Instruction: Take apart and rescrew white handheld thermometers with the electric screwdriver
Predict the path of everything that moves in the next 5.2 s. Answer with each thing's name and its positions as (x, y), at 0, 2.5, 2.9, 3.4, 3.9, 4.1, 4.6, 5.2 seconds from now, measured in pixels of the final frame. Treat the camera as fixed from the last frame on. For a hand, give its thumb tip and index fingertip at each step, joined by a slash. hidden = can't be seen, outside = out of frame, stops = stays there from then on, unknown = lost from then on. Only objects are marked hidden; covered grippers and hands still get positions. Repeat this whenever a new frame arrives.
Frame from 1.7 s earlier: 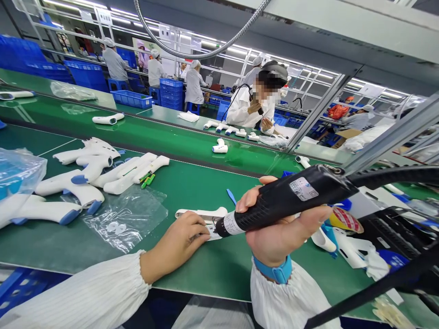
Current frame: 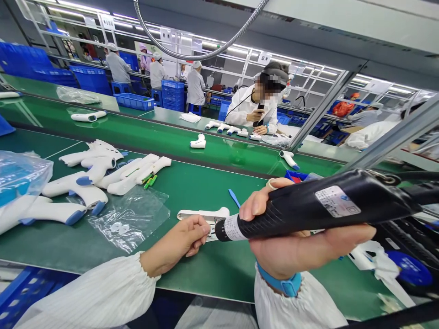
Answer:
black electric screwdriver: (312, 207) (360, 270) (312, 252) (289, 245) stops
wooden-handled pick tool: hidden (318, 190) (318, 190) (305, 183) (253, 229) (240, 239) stops
left hand: (214, 225)/(206, 232) (300, 157)/(297, 170) (227, 209)/(226, 207) (213, 240)/(216, 234) (209, 238)/(214, 230) (210, 238)/(214, 229) (209, 238)/(215, 225) (209, 235)/(213, 221)
right hand: (375, 224)/(274, 184) (351, 286)/(333, 281) (316, 241)/(296, 241) (303, 179)/(305, 181) (261, 233)/(255, 241) (241, 238)/(240, 244) (239, 233)/(239, 242) (236, 230)/(236, 241)

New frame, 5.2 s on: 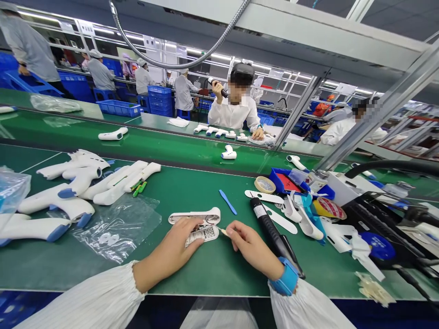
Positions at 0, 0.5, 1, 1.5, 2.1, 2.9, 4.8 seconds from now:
wooden-handled pick tool: (228, 235) (212, 247) (207, 245) (213, 238) (213, 234) (253, 240) (253, 240)
white thermometer front panel with circuit board: (200, 235) (195, 238) (195, 237) (195, 237) (194, 238) (191, 235) (191, 235)
small round white button: hidden (196, 237) (196, 237) hidden hidden (219, 221) (213, 232)
left hand: (201, 236)/(205, 222) (188, 229)/(198, 226) (188, 233)/(198, 229) (192, 236)/(199, 229) (196, 239)/(199, 230) (220, 226)/(228, 214) unknown
right hand: (227, 228)/(227, 238) (215, 249)/(207, 248) (210, 248)/(203, 247) (217, 238)/(214, 240) (214, 232)/(209, 235) (222, 225)/(219, 212) (210, 240)/(209, 224)

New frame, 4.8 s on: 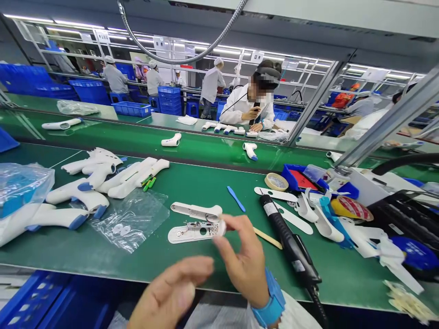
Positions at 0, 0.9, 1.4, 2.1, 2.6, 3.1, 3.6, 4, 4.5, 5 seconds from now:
small round white button: (219, 228) (198, 275) (198, 278) (198, 282) (196, 277) (201, 279) (203, 284) (207, 283) (213, 278) (215, 276)
right hand: (216, 235)/(215, 219) (200, 283)/(191, 261) (200, 283)/(191, 264) (202, 288)/(193, 269) (200, 285)/(192, 257) (199, 286)/(198, 267) (205, 294)/(203, 272) (211, 290)/(207, 270) (217, 281)/(211, 265) (215, 276)/(212, 266)

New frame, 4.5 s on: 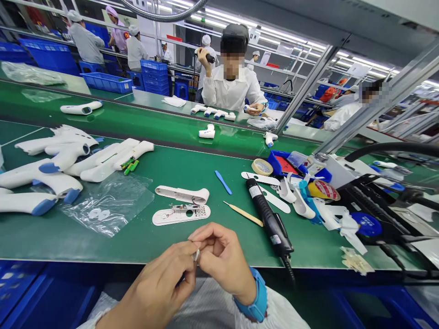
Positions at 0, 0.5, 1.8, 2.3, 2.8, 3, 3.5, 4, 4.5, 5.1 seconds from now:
small round white button: (197, 255) (199, 253) hidden (190, 243) (186, 245) (186, 242) (189, 241) (194, 235) stops
left hand: (186, 268)/(199, 268) (190, 267)/(205, 264) (190, 263)/(199, 263) (183, 255)/(189, 252) (182, 255)/(184, 254) (181, 255)/(185, 253) (182, 252)/(187, 258) (188, 244)/(194, 249) (190, 244)/(195, 249) (188, 243)/(190, 249)
right hand: (200, 257)/(195, 243) (199, 253)/(196, 244) (198, 250)/(194, 243) (190, 251)/(191, 232) (186, 249)/(192, 238) (185, 249)/(191, 235) (190, 250)/(194, 237) (196, 241)/(199, 231) (197, 241)/(203, 231) (197, 238)/(202, 232)

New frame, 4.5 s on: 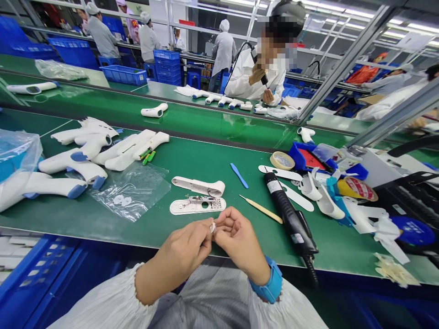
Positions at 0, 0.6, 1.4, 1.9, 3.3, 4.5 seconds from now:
small round white button: (212, 227) (212, 228) (196, 221) (193, 219) (108, 217) (90, 185)
left hand: (206, 235)/(212, 240) (204, 234)/(206, 239) (197, 217)/(200, 213) (192, 218)/(192, 213) (105, 216)/(114, 208) (84, 183)/(92, 179)
right hand: (213, 233)/(220, 224) (213, 230)/(218, 224) (271, 201)/(268, 193) (194, 227)/(193, 227) (155, 200)/(152, 200) (146, 190)/(144, 194)

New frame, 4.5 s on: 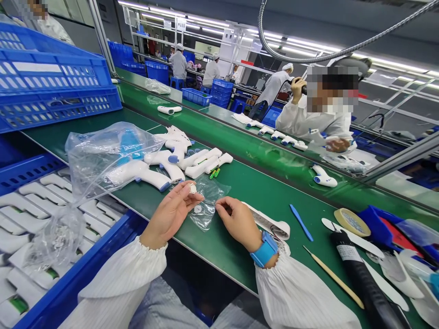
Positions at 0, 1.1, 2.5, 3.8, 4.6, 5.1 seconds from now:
small round white button: (193, 188) hidden hidden hidden (197, 141) (264, 250)
small clear plastic bag of round parts: (207, 201) (208, 211) (201, 193) (192, 196) (203, 203) (203, 203)
small translucent round cap: hidden hidden hidden (188, 209) (261, 228) (322, 280)
left hand: (190, 185)/(194, 184) (241, 172)/(238, 170) (188, 138)/(183, 142) (184, 139)/(178, 143) (200, 145)/(197, 141) (257, 244)/(263, 239)
right hand: (220, 205)/(217, 207) (219, 210)/(225, 198) (222, 224)/(218, 208) (189, 216)/(189, 208) (260, 228)/(256, 224) (319, 277)/(304, 260)

